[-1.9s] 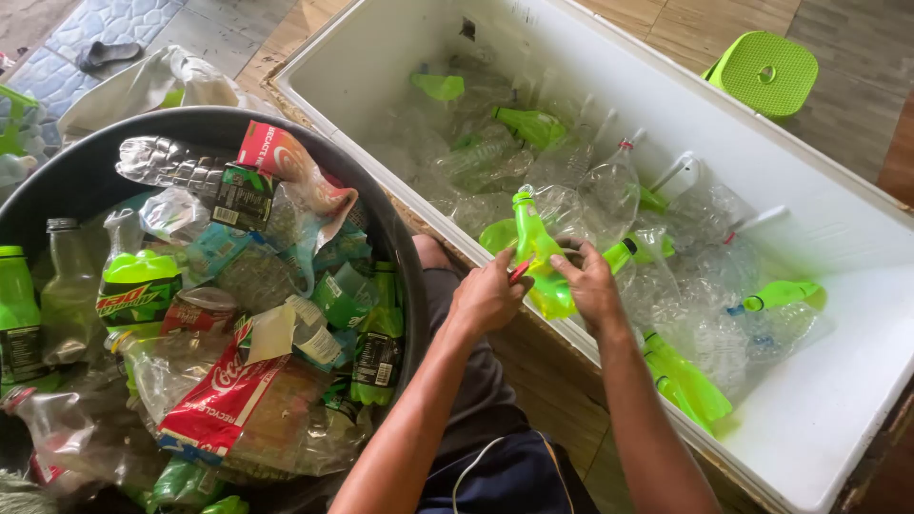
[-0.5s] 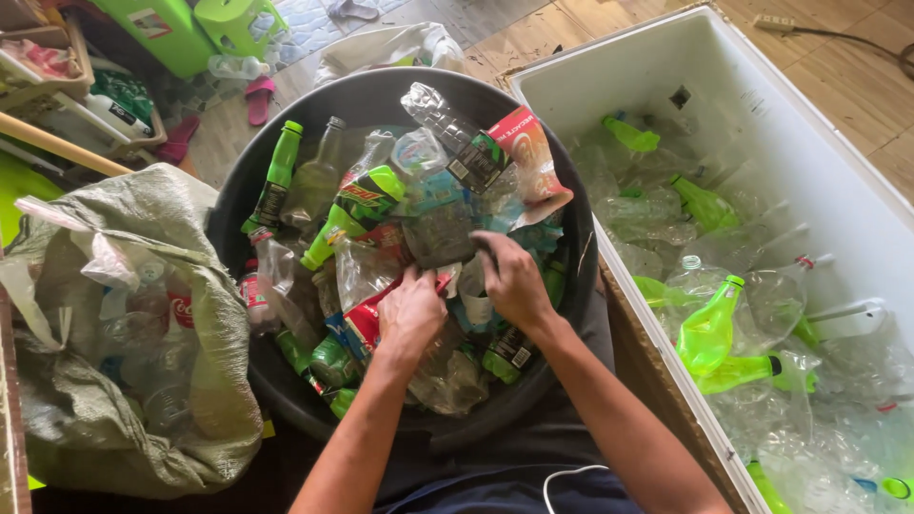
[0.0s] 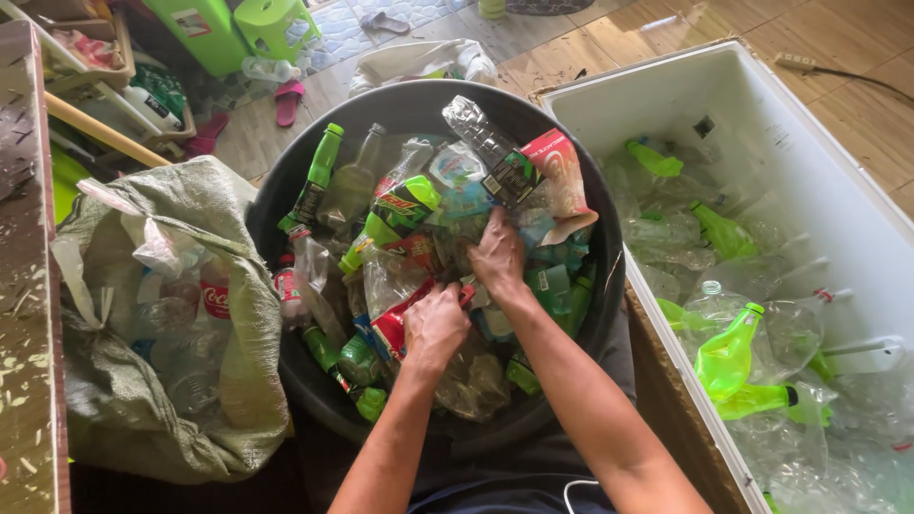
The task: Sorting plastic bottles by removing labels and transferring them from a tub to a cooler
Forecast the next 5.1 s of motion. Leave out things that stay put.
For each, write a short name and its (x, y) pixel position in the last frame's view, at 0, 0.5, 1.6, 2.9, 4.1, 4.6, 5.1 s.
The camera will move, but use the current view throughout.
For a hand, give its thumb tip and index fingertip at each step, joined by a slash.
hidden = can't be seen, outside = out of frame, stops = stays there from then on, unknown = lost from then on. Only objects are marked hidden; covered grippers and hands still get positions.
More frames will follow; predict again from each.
small red cutter: (466, 294) (464, 294) (477, 283) (512, 278) (488, 269) (470, 264) (480, 270)
flattened clear water bottle: (464, 221) (494, 228) (508, 245) (511, 266) (486, 273) (485, 278) (490, 283)
light blue bottle label: (463, 203) (493, 209) (508, 248) (514, 256) (497, 259) (494, 261) (503, 269)
left hand: (457, 313)/(456, 299) (461, 310)/(459, 298) (512, 291)/(494, 272) (514, 279)/(514, 262) (494, 280)/(487, 278) (482, 270)/(480, 276) (489, 275)/(482, 256)
right hand: (468, 245)/(489, 218) (486, 239)/(491, 222) (497, 278)/(513, 240) (538, 239)/(500, 273) (503, 255)/(490, 287) (501, 258)/(492, 287) (511, 258)/(494, 252)

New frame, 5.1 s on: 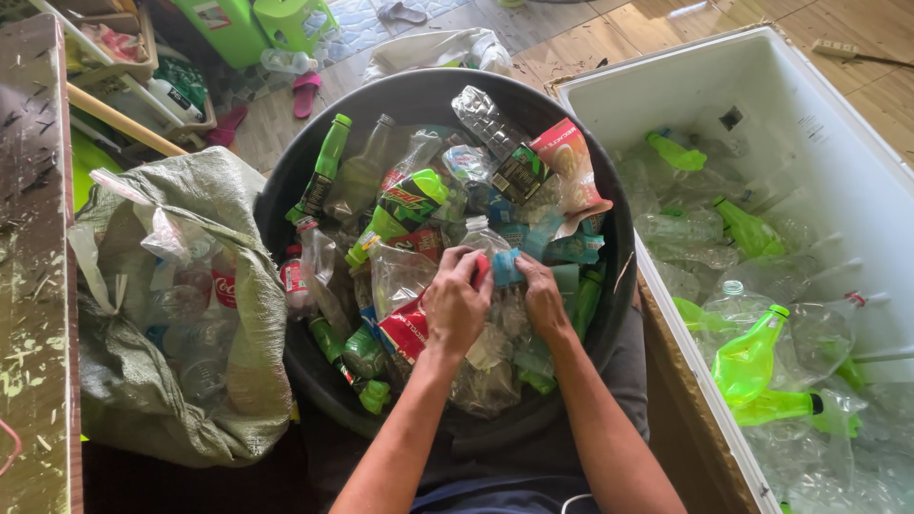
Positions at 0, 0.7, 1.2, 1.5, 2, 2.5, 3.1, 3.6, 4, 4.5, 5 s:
small red cutter: (481, 268) (493, 281) (479, 267) (472, 263) (469, 266) (489, 273) (481, 265) (470, 266) (477, 270) (478, 268) (456, 264)
light blue bottle label: (504, 267) (510, 275) (493, 254) (482, 250) (487, 249) (486, 250) (483, 251) (488, 254) (483, 255) (494, 258) (489, 265)
left hand: (490, 273)/(483, 254) (488, 284)/(501, 266) (478, 275)/(478, 259) (487, 271)/(474, 260) (474, 269)/(473, 266) (490, 271)/(488, 269) (487, 273)/(482, 267) (480, 271)/(476, 269) (491, 274)/(480, 272) (485, 276)/(482, 270) (473, 268)/(476, 279)
right hand: (512, 256)/(497, 249) (523, 250)/(517, 288) (503, 261)/(493, 263) (506, 260)/(491, 259) (515, 255)/(499, 258) (518, 254)/(513, 259) (502, 267)/(507, 260) (501, 268)/(505, 262) (501, 269)/(506, 262) (502, 271)/(497, 253) (505, 272)/(499, 255)

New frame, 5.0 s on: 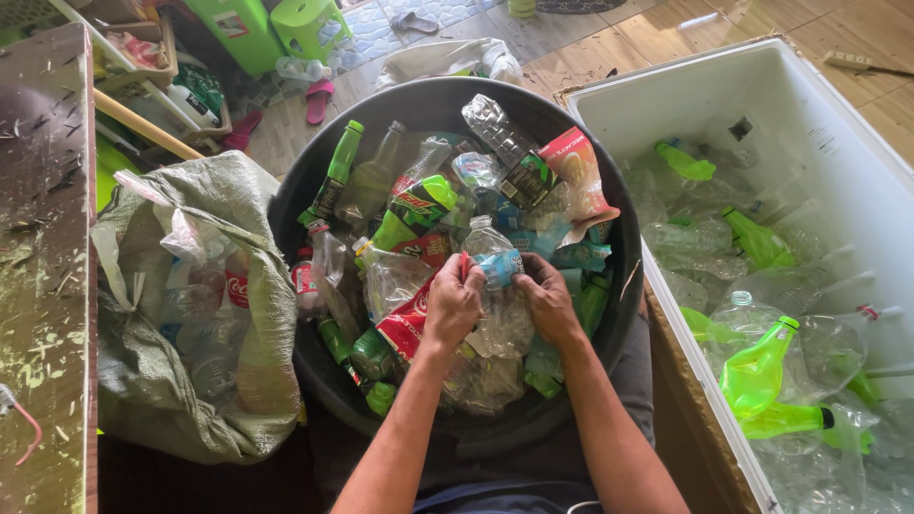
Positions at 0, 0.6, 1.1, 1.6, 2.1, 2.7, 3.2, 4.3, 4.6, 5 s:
small red cutter: (464, 266) (485, 276) (447, 267) (437, 274) (475, 286) (455, 295) (424, 282) (684, 234) (713, 270) (726, 289)
flattened clear water bottle: (496, 286) (505, 284) (509, 277) (515, 279) (509, 294) (481, 293) (463, 282) (729, 225) (751, 270) (750, 267)
light blue bottle label: (497, 267) (505, 271) (492, 267) (488, 269) (494, 274) (501, 279) (493, 297) (503, 302) stops
left hand: (481, 270)/(484, 281) (510, 291)/(486, 262) (463, 263)/(465, 259) (450, 264)/(434, 248) (501, 279)/(502, 264) (475, 288)/(477, 303) (443, 273)/(451, 260) (703, 244)/(689, 241) (723, 283)/(708, 286) (730, 305)/(724, 303)
right hand: (513, 275)/(506, 257) (509, 272)/(519, 275) (523, 262)/(526, 252) (524, 257)/(524, 245) (504, 274)/(497, 256) (497, 280)/(505, 283) (524, 274)/(489, 264) (716, 266)/(729, 260) (752, 302)/(766, 296) (750, 329)/(770, 326)

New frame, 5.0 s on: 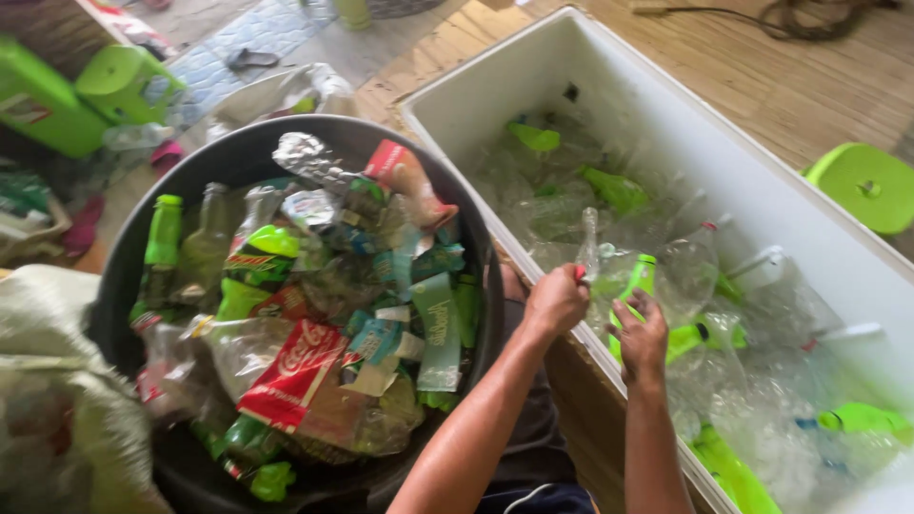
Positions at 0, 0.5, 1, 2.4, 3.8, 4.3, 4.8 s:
small red cutter: (580, 273) (422, 285) (361, 330) (313, 360) (328, 375) (334, 375) (337, 372)
flattened clear water bottle: (588, 250) (564, 260) hidden hidden hidden hidden hidden
small clear bottle with dark blue label: hidden hidden hidden (348, 334) (363, 363) (367, 352) (369, 353)
left hand: (585, 288)/(583, 285) (438, 293)/(449, 279) (375, 331)/(380, 323) (330, 346)/(330, 331) (343, 368)/(332, 347) (363, 367)/(351, 347) (360, 364)/(351, 345)
right hand: (617, 301)/(636, 292) (451, 289)/(447, 278) (371, 266)/(358, 248) (367, 328)/(366, 304) (362, 351)/(363, 319) (401, 315)/(372, 345) (401, 313)/(384, 348)

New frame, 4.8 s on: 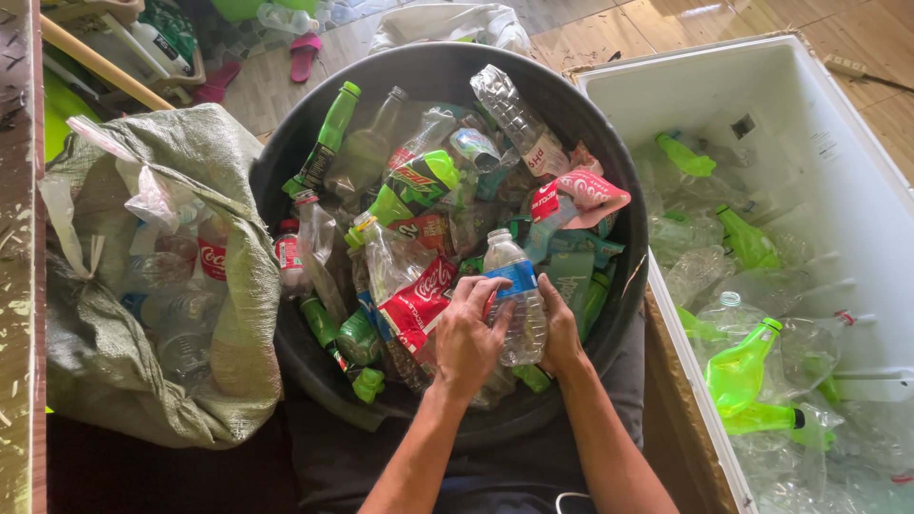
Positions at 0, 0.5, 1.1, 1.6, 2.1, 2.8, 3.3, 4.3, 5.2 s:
small red cutter: (488, 303) (491, 304) (488, 297) (485, 291) (493, 298) (498, 293) (490, 289) (494, 303) (511, 302)
right hand: (550, 269)/(523, 296) (527, 273)/(519, 303) (518, 279)/(494, 298) (524, 284)/(497, 289) (524, 278)/(503, 278) (553, 279)/(520, 290) (552, 280)/(531, 288) (522, 286)/(514, 254) (558, 274)/(530, 288)

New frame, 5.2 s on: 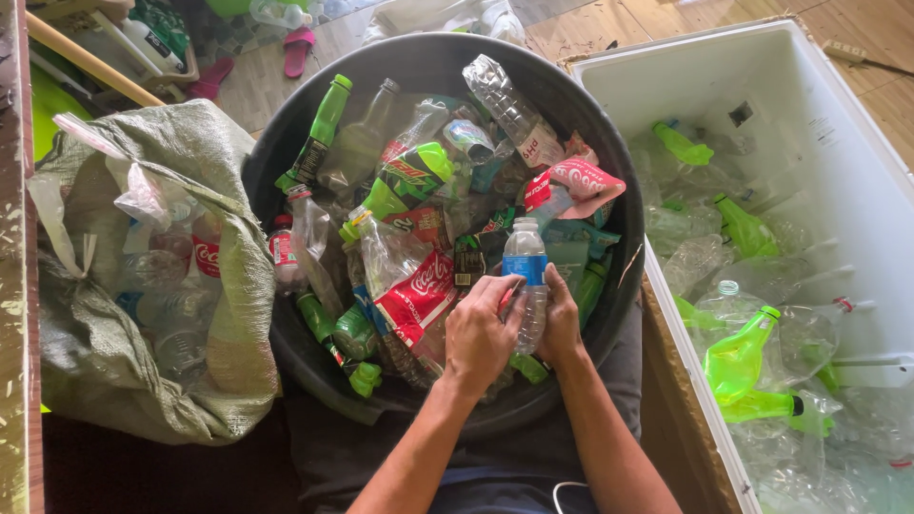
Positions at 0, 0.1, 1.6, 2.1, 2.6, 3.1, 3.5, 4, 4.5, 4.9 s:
left hand: (525, 296)/(524, 280) (528, 291)/(528, 280) (537, 294)/(518, 289) (536, 296)/(514, 287) (537, 299)/(520, 293) (539, 304)/(522, 293) (535, 301)/(517, 291) (523, 294)/(507, 288) (513, 288)/(502, 283) (514, 286)/(498, 281)
right hand: (555, 268)/(527, 282) (555, 266)/(533, 289) (548, 249)/(530, 277) (547, 255)/(527, 278) (545, 253)/(530, 279) (544, 247)/(529, 279) (544, 254)/(531, 278) (532, 255)/(520, 290) stops

